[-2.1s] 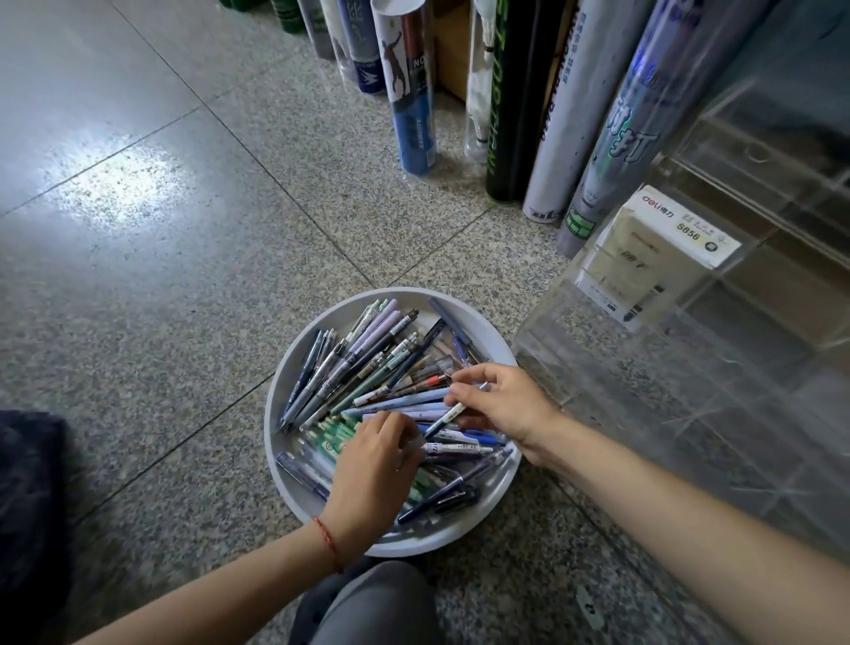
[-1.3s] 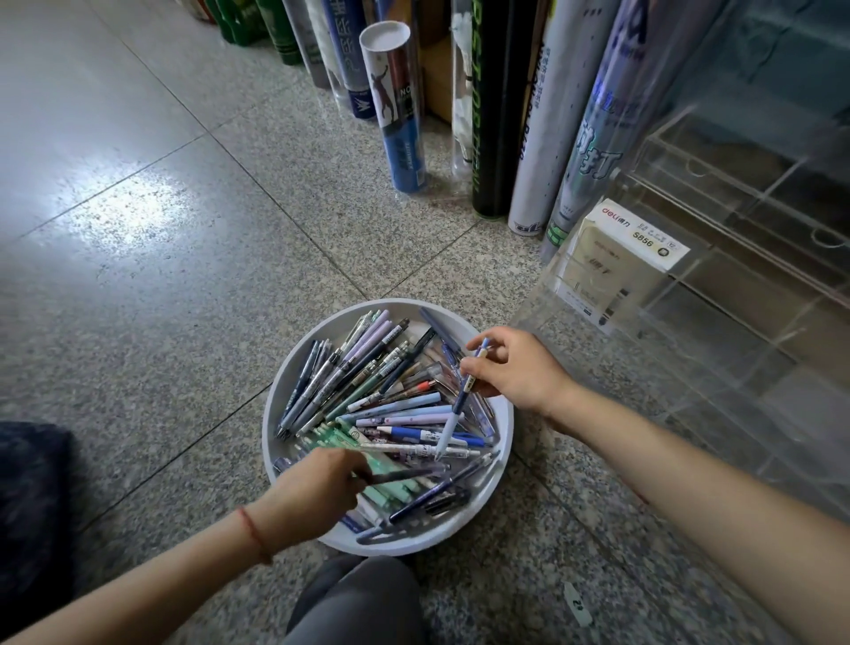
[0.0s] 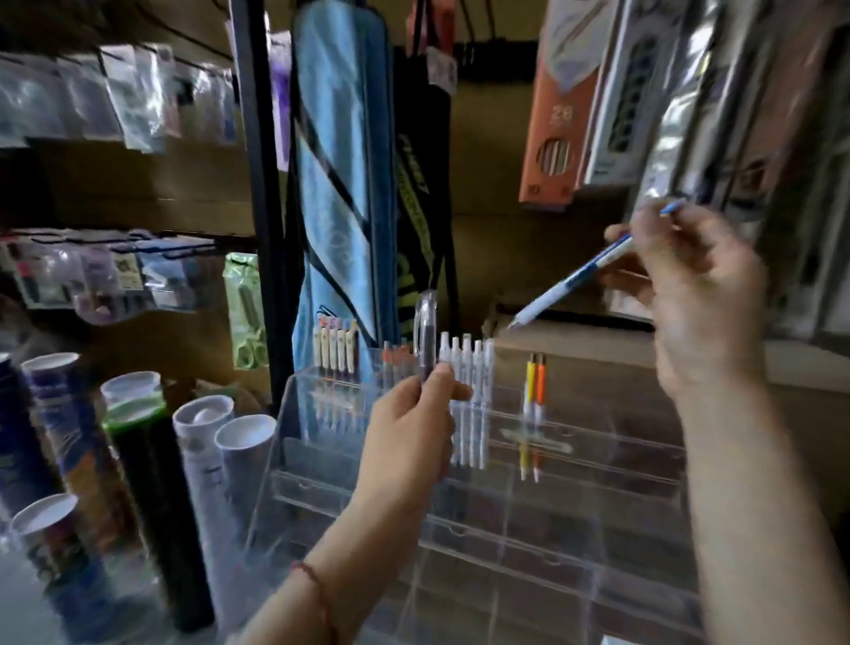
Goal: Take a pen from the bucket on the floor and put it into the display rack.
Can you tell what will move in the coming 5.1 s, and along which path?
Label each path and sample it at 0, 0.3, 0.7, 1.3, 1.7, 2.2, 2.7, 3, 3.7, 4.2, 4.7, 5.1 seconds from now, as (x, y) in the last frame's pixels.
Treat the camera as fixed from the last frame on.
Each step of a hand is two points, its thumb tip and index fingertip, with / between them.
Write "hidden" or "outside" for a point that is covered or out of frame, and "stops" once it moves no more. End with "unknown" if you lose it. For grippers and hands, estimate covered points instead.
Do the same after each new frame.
blue and white click pen: (587, 270) (639, 341) (658, 340) (634, 402) (632, 406) (623, 425) (622, 426) (622, 426) (622, 426) (623, 427) (660, 207) (358, 297)
dark purple pen with clear cap: (426, 352) (547, 377) (568, 380) (576, 387) (574, 390) (574, 376) (582, 351) (577, 347) (644, 389) (632, 435) stops
left hand: (449, 365)/(471, 395) (564, 362)/(590, 362) (578, 375)/(594, 362) (587, 379)/(601, 387) (587, 384)/(602, 388) (561, 373)/(599, 388) (587, 372)/(606, 370) (570, 369)/(588, 360) (591, 419)/(636, 356) (584, 417)/(627, 355) (531, 359)/(560, 317) (281, 354)/(280, 304)
right hand: (635, 208)/(640, 205) (633, 293)/(642, 291) (658, 299)/(664, 293) (625, 350)/(628, 347) (620, 361)/(621, 354) (615, 406)/(612, 358) (589, 315)/(581, 293) (598, 309)/(588, 287) (636, 350)/(625, 326) (617, 389)/(605, 379) (732, 169)/(754, 154) (363, 268)/(363, 262)

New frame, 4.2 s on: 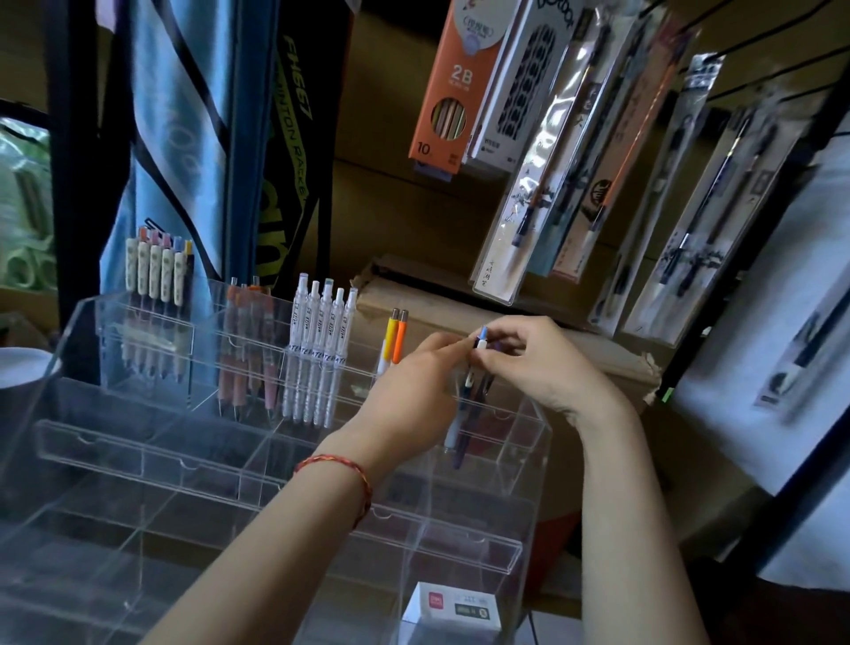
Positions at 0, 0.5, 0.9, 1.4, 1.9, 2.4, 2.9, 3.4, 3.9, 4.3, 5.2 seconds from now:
blue and white click pen: (466, 388) (528, 165) (190, 203) (172, 290) (162, 267) (164, 296) (170, 290) stops
left hand: (434, 377)/(482, 323) (390, 308)/(426, 272) (63, 259)/(73, 194) (113, 286)/(137, 221) (103, 298)/(127, 226) (87, 295)/(125, 228) outside unknown
right hand: (468, 353)/(459, 343) (593, 145)/(611, 135) (208, 172)/(209, 164) (176, 270)/(189, 257) (180, 216)/(183, 216) (178, 276)/(193, 258) outside outside outside outside outside

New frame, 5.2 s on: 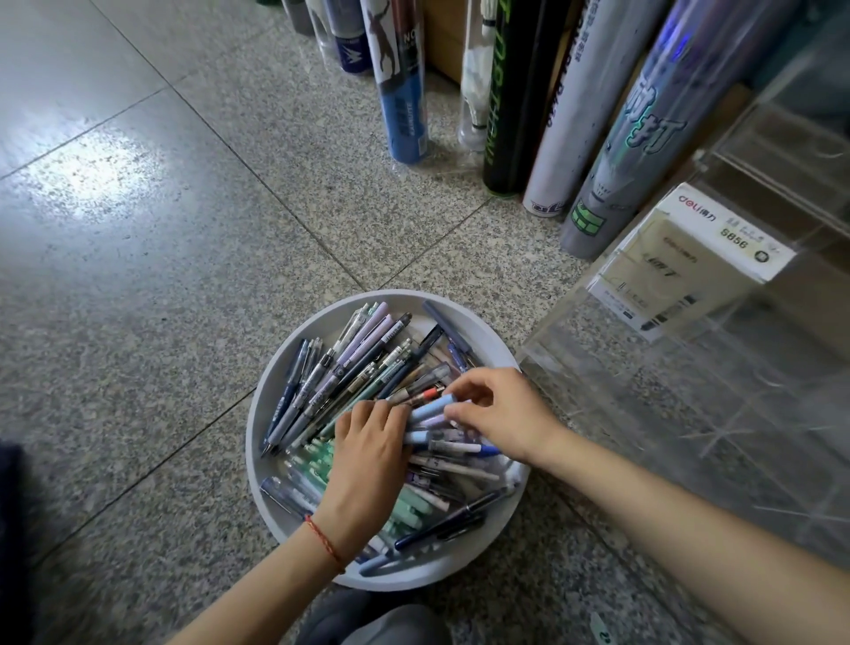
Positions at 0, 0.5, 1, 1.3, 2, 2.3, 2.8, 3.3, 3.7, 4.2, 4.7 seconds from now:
lilac pen: (433, 422) (510, 245) hidden hidden hidden outside hidden hidden hidden hidden hidden
light blue pen: (425, 411) (459, 252) hidden hidden outside outside hidden hidden hidden outside outside
light blue pen with orange label: (413, 438) (436, 332) hidden outside outside outside outside hidden outside outside hidden
left hand: (413, 444)/(409, 416) (443, 286)/(455, 307) unknown
right hand: (441, 410)/(440, 402) (555, 158)/(558, 122) unknown

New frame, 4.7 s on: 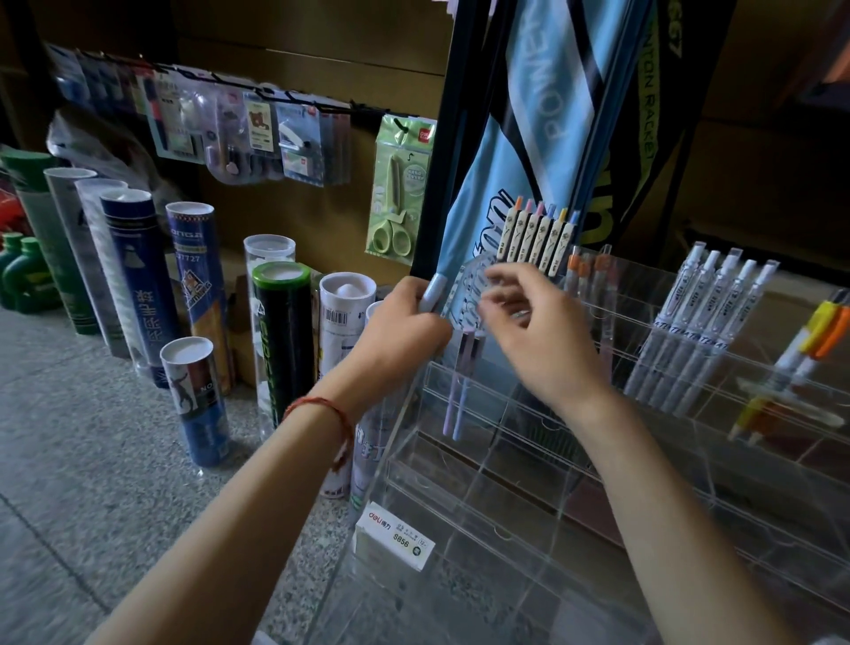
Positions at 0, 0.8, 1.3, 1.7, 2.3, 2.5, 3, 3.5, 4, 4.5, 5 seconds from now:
light blue pen with orange label: (429, 298) (511, 285) (549, 272) (487, 347) (463, 424) stops
left hand: (437, 326)/(445, 298) (513, 297)/(507, 290) (447, 302)/(456, 289) (454, 328)/(455, 331) (419, 307)/(431, 290) (314, 397)/(335, 386) outside outside outside outside outside
right hand: (476, 299)/(479, 264) (516, 264)/(527, 243) (569, 245)/(580, 218) (488, 320)/(487, 305) (479, 333)/(489, 284) (387, 360)/(381, 355) outside outside outside outside outside

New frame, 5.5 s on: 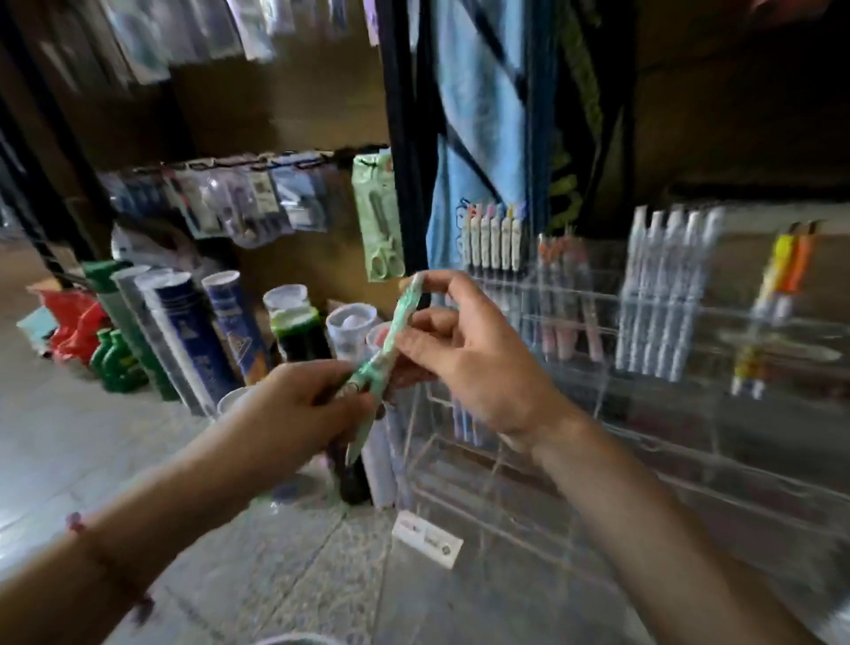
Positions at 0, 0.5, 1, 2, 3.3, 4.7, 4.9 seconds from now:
mint green pen: (386, 359) (560, 278) (505, 376) (509, 396) stops
mint green pen: (364, 378) (494, 335) (481, 346) (546, 254) (523, 395) stops
left hand: (372, 390)/(383, 413) (512, 326)/(518, 334) (495, 345)/(505, 347) (463, 332)/(487, 316) (328, 542)/(334, 559) outside outside
right hand: (389, 328)/(396, 289) (553, 255)/(554, 210) (496, 346)/(495, 331) (586, 179)/(569, 167) (313, 489)/(295, 493) outside outside

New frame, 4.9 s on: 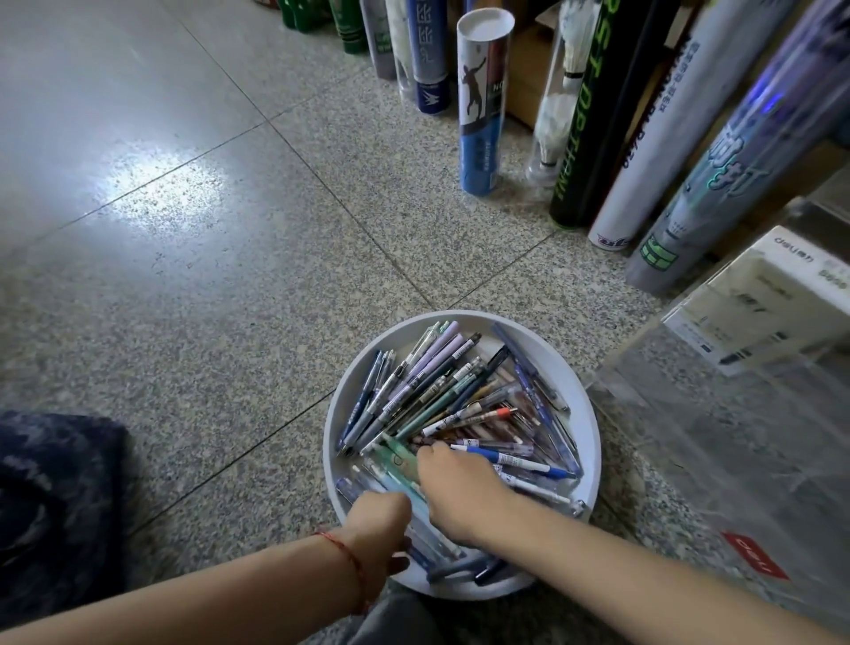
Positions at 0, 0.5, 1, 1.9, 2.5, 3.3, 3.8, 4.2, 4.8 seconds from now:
mint green pen: (409, 459) (596, 336) hidden hidden hidden hidden hidden hidden hidden
mint green pen: (397, 499) (561, 357) hidden outside outside hidden hidden hidden outside
left hand: (406, 503)/(416, 510) (587, 308)/(632, 317) unknown
right hand: (430, 476)/(420, 449) (568, 345)/(600, 329) unknown

